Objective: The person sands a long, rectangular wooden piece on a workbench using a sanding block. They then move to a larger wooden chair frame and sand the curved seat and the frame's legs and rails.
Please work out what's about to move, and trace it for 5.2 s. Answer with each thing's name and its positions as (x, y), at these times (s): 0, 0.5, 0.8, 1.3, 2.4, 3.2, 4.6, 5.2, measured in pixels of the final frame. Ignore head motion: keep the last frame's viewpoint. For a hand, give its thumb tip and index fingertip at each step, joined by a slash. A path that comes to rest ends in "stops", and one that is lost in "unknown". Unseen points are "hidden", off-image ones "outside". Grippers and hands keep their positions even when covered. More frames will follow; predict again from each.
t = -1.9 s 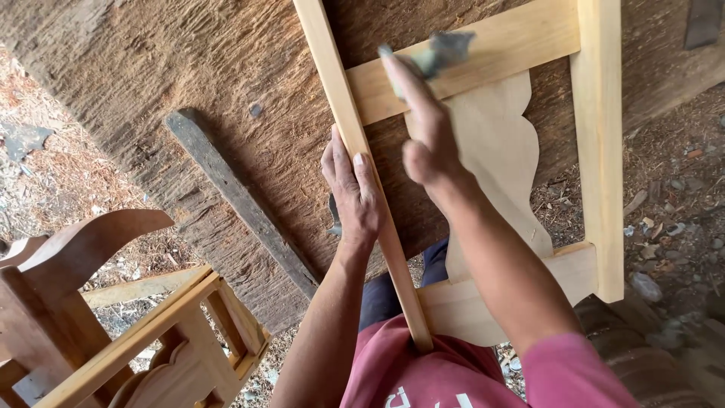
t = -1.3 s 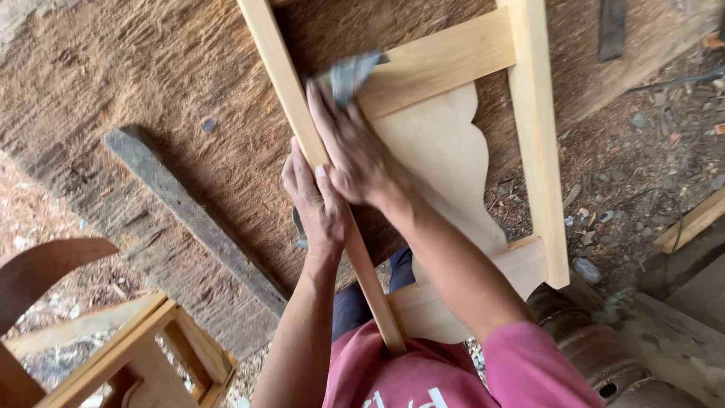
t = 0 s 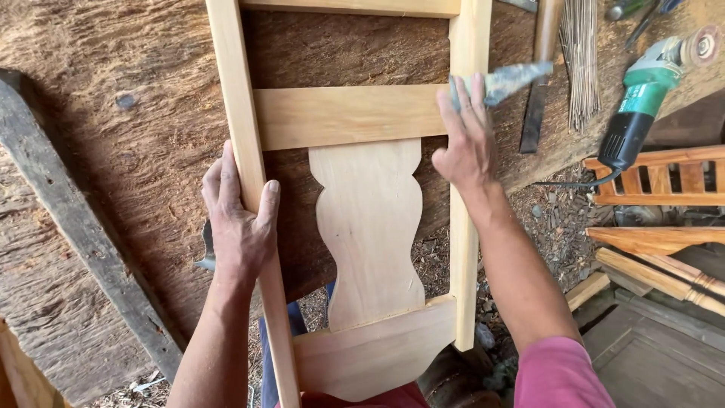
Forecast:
folded blue-gray sandpaper: (498, 84) (487, 95) (487, 107) (491, 88) (488, 121) (434, 141) (458, 115) (365, 147)
right hand: (454, 137)/(443, 91) (457, 173)/(447, 110) (453, 187)/(448, 119) (442, 162)/(449, 94) (446, 183)/(447, 114) (379, 170)/(410, 110) (413, 112)/(444, 68) (323, 188)/(332, 118)

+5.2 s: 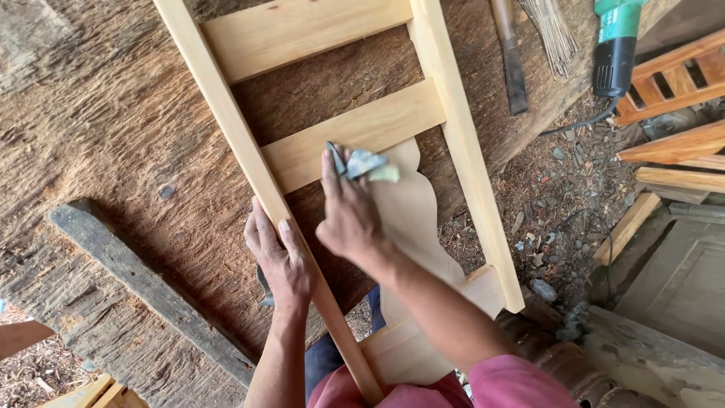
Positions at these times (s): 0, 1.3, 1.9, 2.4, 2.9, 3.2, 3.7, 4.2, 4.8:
folded blue-gray sandpaper: (362, 164) (629, 153) (365, 163) (343, 164) (325, 169) (393, 147) (388, 147) (403, 136) (308, 145)
left hand: (284, 224)/(252, 199) (402, 147)/(337, 180) (368, 245)/(335, 256) (354, 248)/(326, 267) stops
right hand: (338, 210)/(327, 149) (684, 163)/(629, 142) (406, 174)/(357, 199) (383, 175)/(334, 200) (362, 181)/(316, 209) (436, 166)/(376, 184) (418, 160)/(368, 185) (454, 147)/(401, 176) (342, 168)/(295, 189)

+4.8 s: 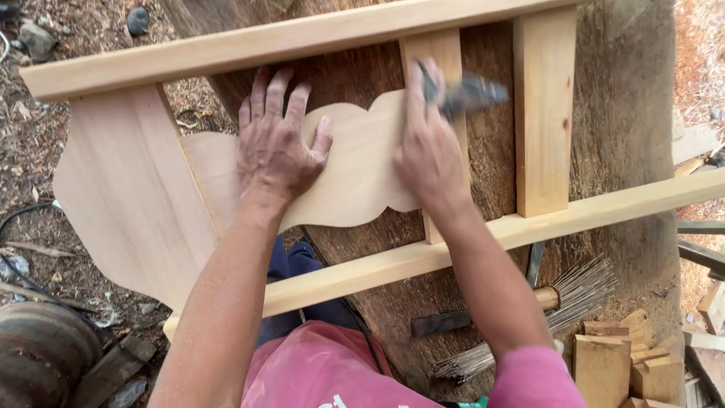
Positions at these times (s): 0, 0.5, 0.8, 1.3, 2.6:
folded blue-gray sandpaper: (464, 94) (472, 125) (590, 174) (585, 64) (614, 90)
left hand: (326, 124)/(304, 84) (334, 130)/(314, 90) (372, 109)/(352, 82) (421, 88)/(386, 57) (428, 88)/(398, 53)
right hand: (421, 131)/(418, 67) (431, 160)/(418, 94) (552, 220)/(572, 155) (541, 129)/(552, 42) (559, 149)/(575, 78)

